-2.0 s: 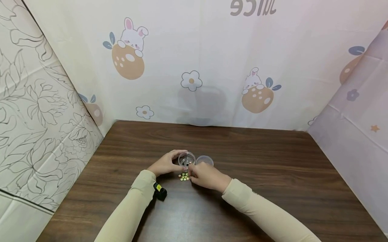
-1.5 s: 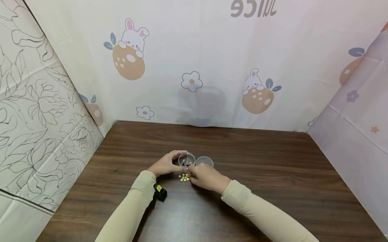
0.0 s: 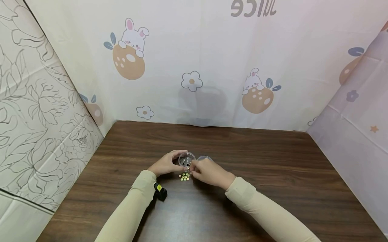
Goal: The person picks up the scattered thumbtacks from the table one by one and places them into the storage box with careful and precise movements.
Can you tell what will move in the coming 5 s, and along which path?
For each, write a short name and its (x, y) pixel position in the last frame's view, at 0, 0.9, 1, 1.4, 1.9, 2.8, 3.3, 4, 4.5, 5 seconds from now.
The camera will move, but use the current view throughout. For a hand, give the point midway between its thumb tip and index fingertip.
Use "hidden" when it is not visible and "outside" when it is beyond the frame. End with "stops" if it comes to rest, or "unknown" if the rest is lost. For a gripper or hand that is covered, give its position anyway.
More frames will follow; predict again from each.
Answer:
gold thumbtack: (192, 171) (191, 162) (191, 161) (190, 160) hidden hidden hidden hidden hidden hidden
right hand: (197, 173) (197, 163) (197, 162) (196, 161) (194, 159) (196, 169) (193, 178) stops

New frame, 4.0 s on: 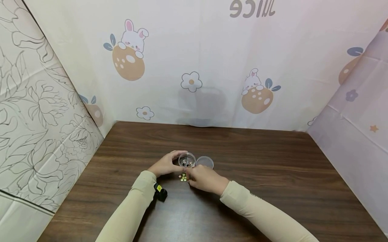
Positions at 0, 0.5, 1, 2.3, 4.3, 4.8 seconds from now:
gold thumbtack: (188, 179) (188, 179) (189, 177) (190, 161) hidden hidden
right hand: (194, 181) (194, 180) (195, 179) (195, 163) (196, 175) (195, 177)

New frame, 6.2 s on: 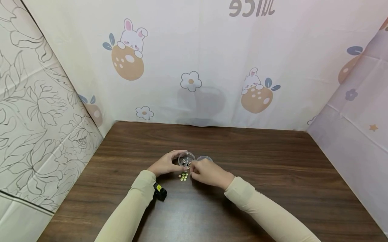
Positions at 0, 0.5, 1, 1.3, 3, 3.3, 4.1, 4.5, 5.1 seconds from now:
gold thumbtack: (191, 173) (192, 165) (192, 162) (191, 160) hidden hidden hidden hidden hidden
right hand: (197, 173) (198, 165) (197, 163) (196, 162) unknown

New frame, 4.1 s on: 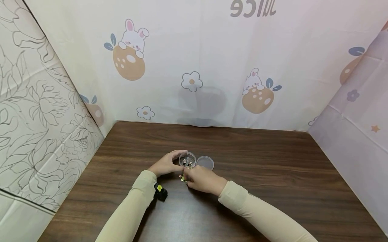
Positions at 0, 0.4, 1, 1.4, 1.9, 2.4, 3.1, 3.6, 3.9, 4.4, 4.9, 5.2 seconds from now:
gold thumbtack: (186, 180) (186, 181) (186, 181) (188, 180) (192, 169) (192, 162) (191, 160) hidden hidden hidden hidden hidden
right hand: (192, 182) (192, 183) (193, 182) (193, 180) (198, 170) (198, 163) (195, 161) (196, 161) (197, 165) (196, 174) (195, 177) (198, 179)

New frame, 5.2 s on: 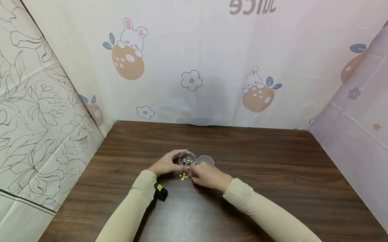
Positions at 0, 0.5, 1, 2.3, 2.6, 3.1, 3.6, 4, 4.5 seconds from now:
gold thumbtack: (190, 177) (191, 176) (191, 175) (192, 162) (191, 159) (190, 158) hidden hidden hidden
right hand: (198, 179) (198, 178) (198, 175) (198, 162) (197, 160) (195, 158) (195, 158) (196, 162) (195, 169)

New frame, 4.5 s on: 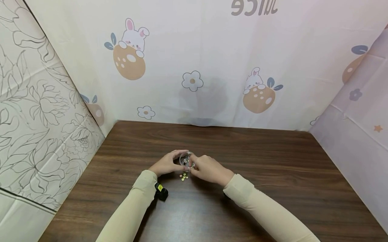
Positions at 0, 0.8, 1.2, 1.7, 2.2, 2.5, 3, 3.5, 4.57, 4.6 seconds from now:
gold thumbtack: (187, 177) (187, 177) (187, 177) (188, 179) (189, 179) (189, 179) (191, 177) (192, 168) (191, 161) (191, 161)
right hand: (196, 169) (193, 179) (194, 181) (195, 181) (196, 182) (196, 182) (197, 180) (198, 170) (196, 162) (196, 162)

